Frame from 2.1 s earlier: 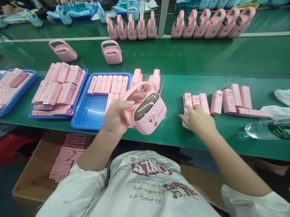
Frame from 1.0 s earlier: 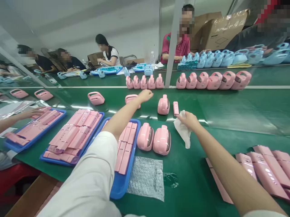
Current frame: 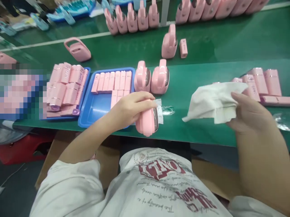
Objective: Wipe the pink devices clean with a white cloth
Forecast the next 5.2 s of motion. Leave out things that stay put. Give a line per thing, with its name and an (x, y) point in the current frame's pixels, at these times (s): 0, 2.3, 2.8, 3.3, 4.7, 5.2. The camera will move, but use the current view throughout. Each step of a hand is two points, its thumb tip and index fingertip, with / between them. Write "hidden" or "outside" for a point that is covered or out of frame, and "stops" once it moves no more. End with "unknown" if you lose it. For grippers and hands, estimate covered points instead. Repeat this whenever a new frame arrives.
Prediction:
pink speaker with handle: (147, 119) (152, 141) (144, 122) (151, 122) (177, 29) (169, 28)
white cloth: (214, 102) (173, 137) (169, 123) (169, 128) (188, 22) (171, 27)
right hand: (222, 95)/(213, 90) (175, 126)/(155, 126) (163, 132)/(167, 108) (164, 136)/(169, 123) (184, 27)/(188, 20) (174, 25)/(170, 24)

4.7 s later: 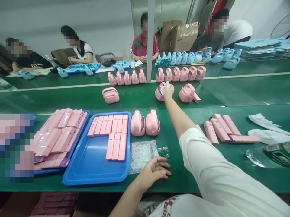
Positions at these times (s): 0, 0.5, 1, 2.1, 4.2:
pink speaker with handle: (162, 92) (155, 93) (201, 92) stops
pink speaker with handle: (111, 95) (111, 95) (119, 93) (132, 140) (156, 167)
white cloth: (167, 86) (157, 88) (192, 150) (174, 109) (175, 168)
pink stick microphone: (199, 130) (197, 134) (193, 138) (196, 100) (196, 100)
left hand: (168, 172)/(166, 161) (167, 179)/(166, 165) (118, 98)/(115, 91) (120, 133)/(120, 132) (160, 172)/(152, 148)
right hand: (165, 89)/(167, 85) (159, 87)/(156, 86) (192, 147)/(187, 134) (172, 105)/(172, 108) (182, 163)/(172, 156)

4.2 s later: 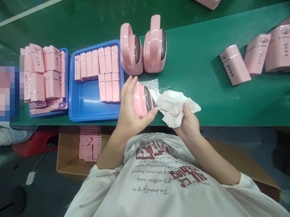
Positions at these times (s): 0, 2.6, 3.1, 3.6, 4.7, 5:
pink speaker with handle: (143, 101) hidden hidden (90, 67) (104, 7) (104, 7)
white cloth: (174, 106) hidden hidden (224, 92) (179, 27) (186, 47)
pink stick microphone: (235, 65) (235, 65) (235, 65) (230, 63) (152, 32) (131, 23)

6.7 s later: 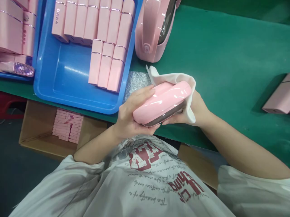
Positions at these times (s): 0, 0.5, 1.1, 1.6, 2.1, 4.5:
pink speaker with handle: (162, 104) (161, 103) (161, 101) (152, 95) (150, 91) hidden
white cloth: (184, 84) (181, 83) (183, 83) (184, 89) (161, 95) (186, 93)
left hand: (162, 127)/(157, 93) (162, 127)/(156, 94) (164, 126)/(150, 92) (163, 124)/(138, 86) (165, 120)/(139, 84) unknown
right hand: (161, 127)/(159, 81) (160, 126)/(162, 81) (163, 126)/(163, 84) (172, 110)/(160, 85) (159, 118)/(148, 109) (169, 122)/(158, 109)

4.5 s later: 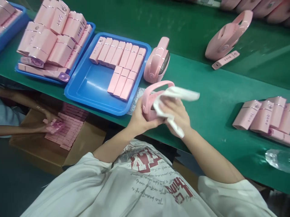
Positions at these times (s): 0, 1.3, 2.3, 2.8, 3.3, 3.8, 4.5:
pink speaker with handle: hidden (155, 96) (156, 12) (168, 14) stops
pink speaker with handle: (157, 61) (157, 61) (157, 61) (157, 64) (157, 101) (158, 104) (156, 100)
white cloth: (174, 102) (216, 104) (181, 65) (188, 77) (175, 91) (173, 93) (170, 91)
pink stick microphone: (247, 115) (247, 115) (186, 43) (180, 32) stops
right hand: (164, 122)/(158, 110) (230, 93)/(215, 100) (184, 65)/(184, 58) (192, 68)/(189, 71) (169, 102)/(165, 88) (159, 117)/(160, 88) (158, 115)/(162, 86)

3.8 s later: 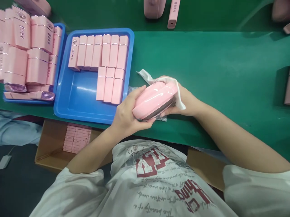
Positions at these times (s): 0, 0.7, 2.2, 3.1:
left hand: (154, 119)/(148, 88) (151, 119)/(147, 86) (152, 122)/(148, 92) (156, 119)/(147, 97)
right hand: (159, 119)/(153, 82) (157, 117)/(155, 79) (167, 114)/(156, 81) (165, 112)/(159, 72)

